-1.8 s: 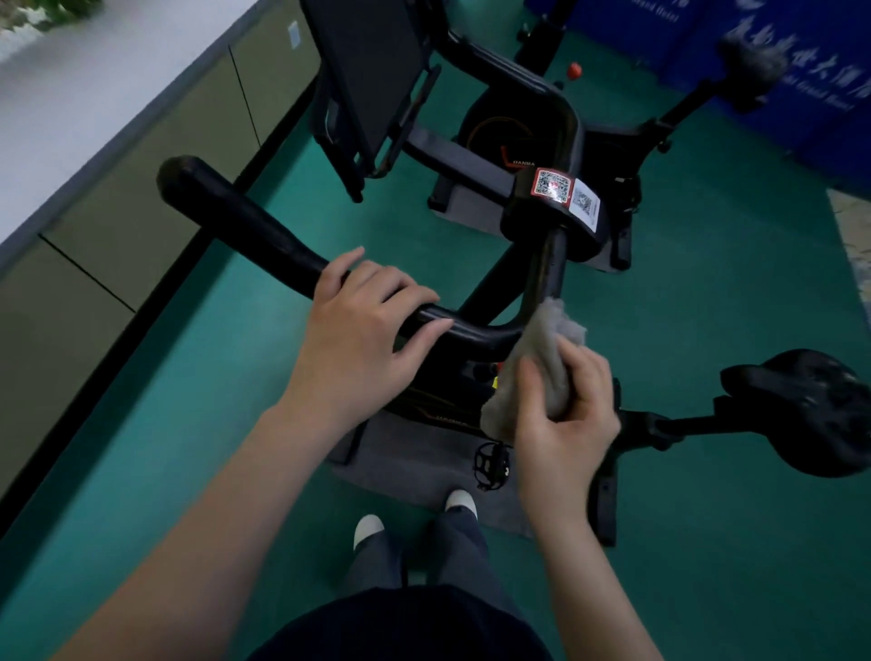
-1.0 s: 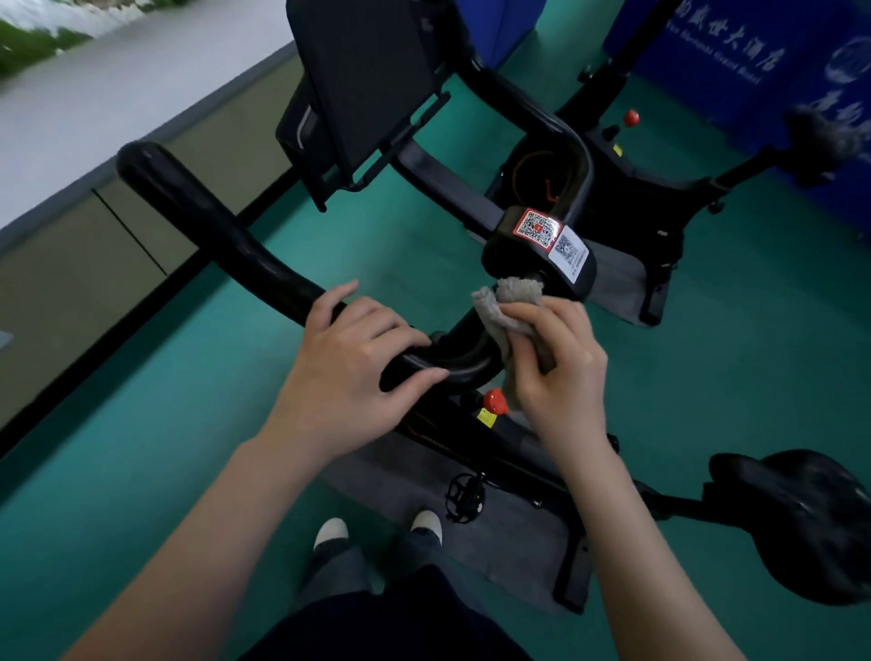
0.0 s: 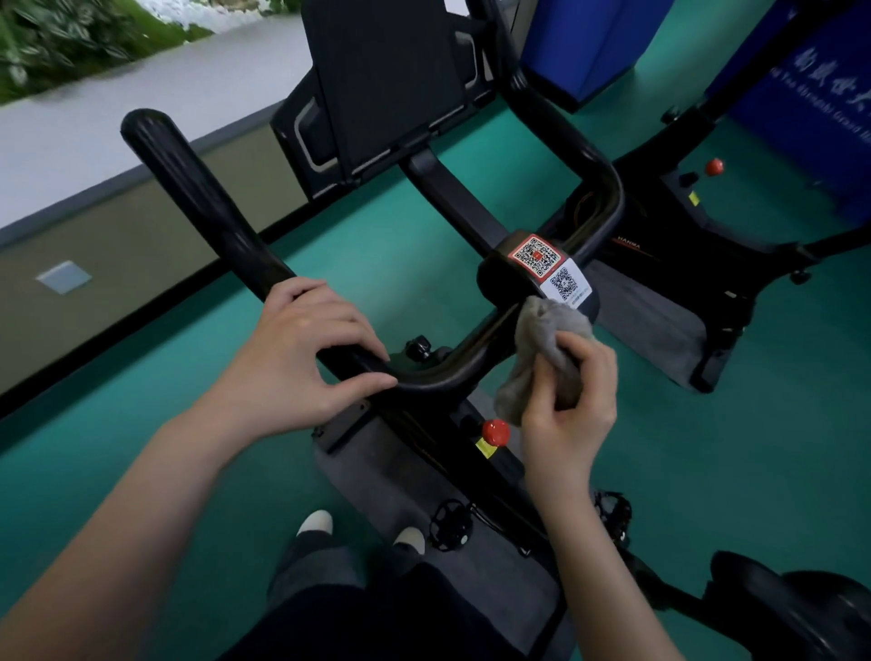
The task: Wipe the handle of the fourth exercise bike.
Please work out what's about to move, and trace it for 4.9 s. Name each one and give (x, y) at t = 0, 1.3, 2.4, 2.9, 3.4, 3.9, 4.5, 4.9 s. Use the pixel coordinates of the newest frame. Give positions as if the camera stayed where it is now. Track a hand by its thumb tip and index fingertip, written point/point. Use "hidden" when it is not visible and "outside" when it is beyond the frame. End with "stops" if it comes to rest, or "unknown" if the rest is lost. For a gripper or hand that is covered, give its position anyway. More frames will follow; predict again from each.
grey cleaning cloth: (542, 352) (515, 316) (402, 366) (418, 357) (518, 410) (470, 392) (393, 455) (385, 470)
left hand: (404, 373)/(385, 364) (397, 385)/(388, 363) (356, 393)/(353, 329) (356, 381)/(349, 326) (388, 400)/(386, 360) (396, 400)/(386, 360) (393, 402)/(387, 357) (382, 398)/(386, 352)
right hand: (545, 358)/(546, 344) (520, 313)/(515, 289) (391, 335)/(381, 335) (424, 335)/(404, 328) (530, 396)/(526, 382) (481, 365)/(484, 354) (408, 414)/(405, 396) (398, 441)/(398, 424)

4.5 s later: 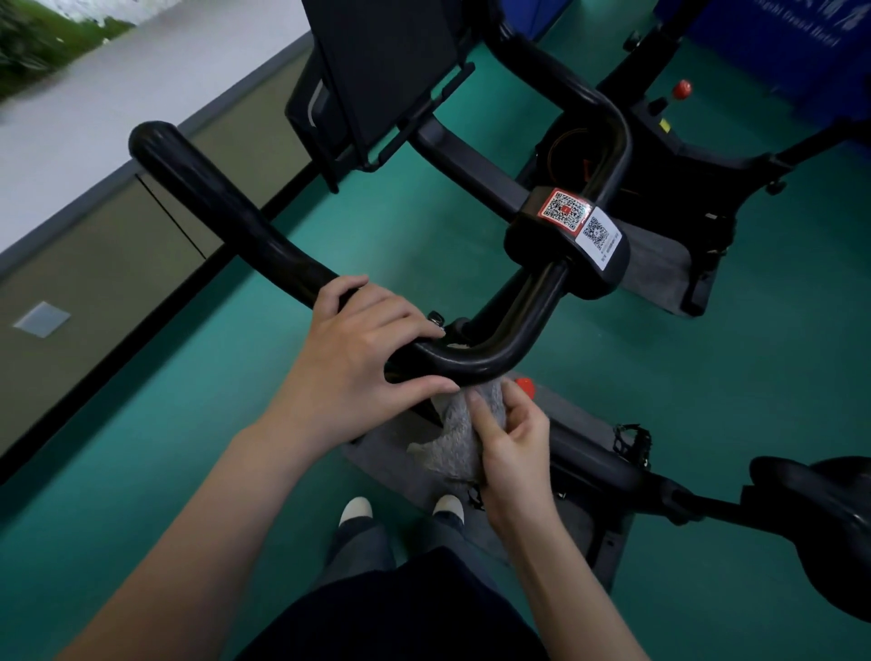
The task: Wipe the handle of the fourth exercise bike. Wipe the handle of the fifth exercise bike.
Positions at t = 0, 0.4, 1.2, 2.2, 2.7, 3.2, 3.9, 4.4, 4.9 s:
grey cleaning cloth: (461, 432) (459, 447) (462, 499) outside hidden hidden hidden hidden hidden
left hand: (466, 381)/(443, 338) (456, 379)/(442, 334) (337, 509)/(323, 450) outside unknown
right hand: (467, 390)/(460, 373) (466, 417)/(461, 401) (460, 466)/(451, 462) outside unknown

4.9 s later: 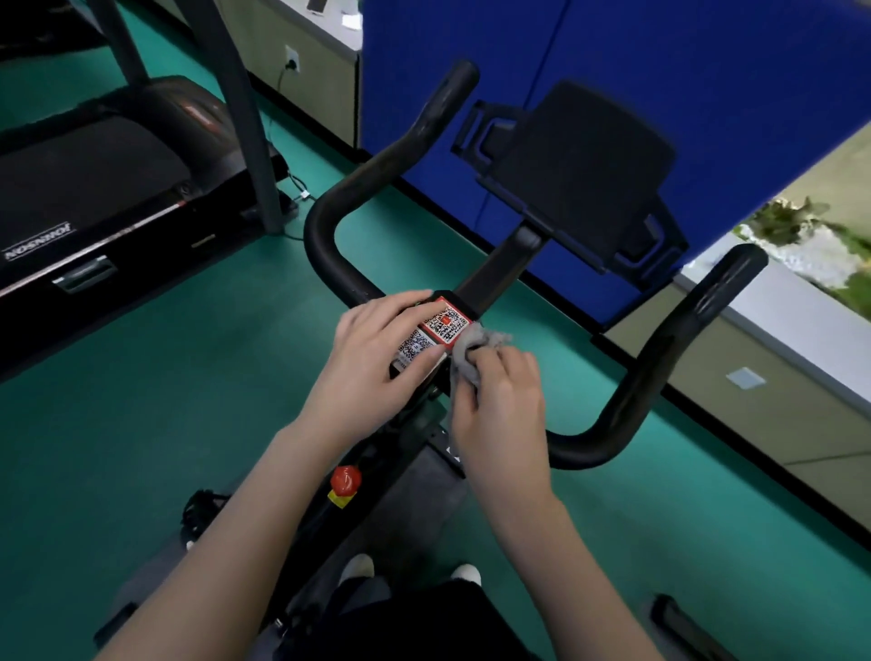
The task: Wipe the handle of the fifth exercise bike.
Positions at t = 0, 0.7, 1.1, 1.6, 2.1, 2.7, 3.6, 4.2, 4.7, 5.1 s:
grey cleaning cloth: (472, 357) (528, 413) (516, 405) (463, 377) (516, 437) (449, 486) (472, 468) (594, 508) (597, 473) (605, 451)
left hand: (441, 342)/(444, 301) (439, 342)/(441, 301) (437, 342)/(440, 302) (436, 343)/(439, 302) (436, 343)/(439, 302) (437, 344)/(440, 304) (437, 343)/(440, 303) (477, 368)/(479, 331) (539, 448)/(541, 424) (542, 450)/(540, 427)
right hand: (463, 375)/(465, 363) (520, 377)/(521, 402) (506, 371)/(507, 390) (446, 398)/(456, 373) (516, 441)/(521, 424) (455, 472)/(458, 463) (479, 448)/(490, 425) (611, 495)/(622, 485) (596, 472)/(604, 455) (606, 450)/(602, 427)

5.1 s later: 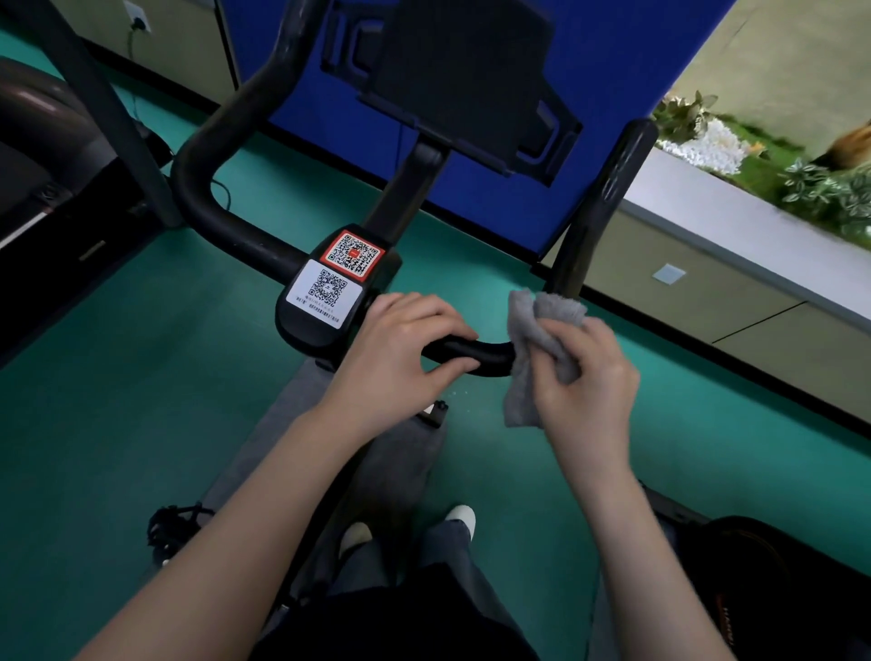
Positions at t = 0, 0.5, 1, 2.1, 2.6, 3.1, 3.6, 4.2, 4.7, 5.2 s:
grey cleaning cloth: (539, 348) (517, 341) (566, 277) (601, 290) (605, 269) (564, 338) (553, 357) (596, 276) (535, 314) (539, 291)
left hand: (479, 361)/(474, 339) (477, 365)/(462, 339) (537, 364)/(508, 332) (578, 316)/(551, 283) (574, 316)/(560, 281) (570, 317)/(556, 282) (575, 316)/(557, 282) (575, 325)/(553, 292) (549, 352)/(520, 333) (547, 343)/(520, 324)
right hand: (540, 346)/(532, 325) (506, 317)/(494, 318) (572, 279)/(560, 266) (605, 293)/(606, 284) (602, 269)/(615, 250) (555, 319)/(559, 305) (542, 334)/(542, 314) (593, 270)/(576, 247) (523, 308)/(500, 302) (524, 279)/(510, 281)

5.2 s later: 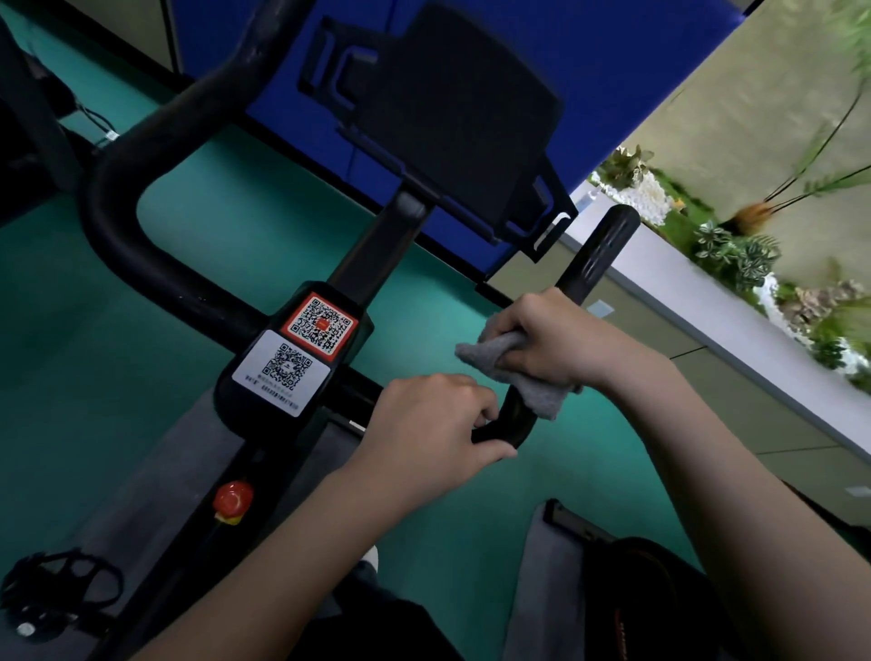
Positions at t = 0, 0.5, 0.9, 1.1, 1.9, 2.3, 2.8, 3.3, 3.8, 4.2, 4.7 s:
grey cleaning cloth: (514, 368) (547, 335) (563, 333) (579, 313) (576, 318) (627, 285) (642, 243) (581, 283) (638, 229) (661, 233) (641, 249)
left hand: (525, 437)/(494, 406) (553, 399)/(519, 368) (559, 385)/(540, 337) (559, 384)/(549, 322) (561, 345)/(566, 289) (566, 344)/(570, 291) stops
right hand: (501, 354)/(485, 352) (552, 334)/(529, 321) (574, 357)/(560, 331) (586, 336)/(580, 307) (562, 313)/(564, 299) (616, 283)/(623, 269) (637, 241)/(641, 223) (581, 277)/(575, 257) (640, 221)/(659, 201) (672, 224)/(709, 213) (617, 251)/(643, 229)

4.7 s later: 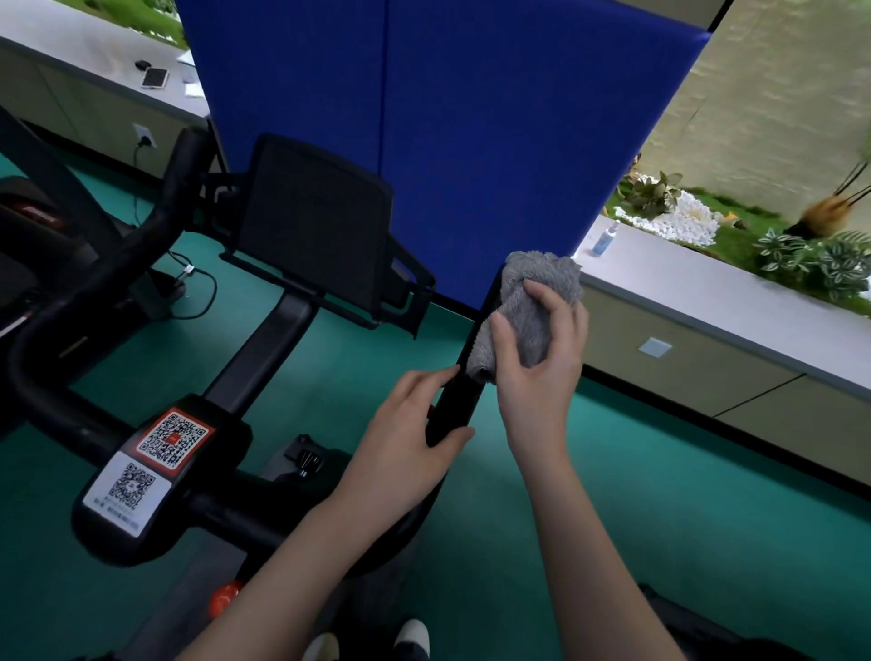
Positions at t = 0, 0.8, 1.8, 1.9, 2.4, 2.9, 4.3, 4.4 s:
grey cleaning cloth: (525, 309) (514, 365) (523, 265) (528, 272) (522, 264) (453, 365) (494, 273) (518, 245)
left hand: (472, 424)/(464, 361) (472, 427)/(470, 361) (472, 427)/(467, 363) (473, 427)/(469, 362) (475, 423)/(464, 359) (467, 439)/(447, 387) (476, 412)/(459, 359) (482, 407)/(461, 350)
right hand: (498, 316)/(523, 288) (501, 363)/(514, 335) (518, 258)/(496, 251) (528, 261)/(506, 252) (503, 276)/(517, 232) (442, 362)/(438, 349) (494, 252)/(481, 249) (513, 232)/(506, 215)

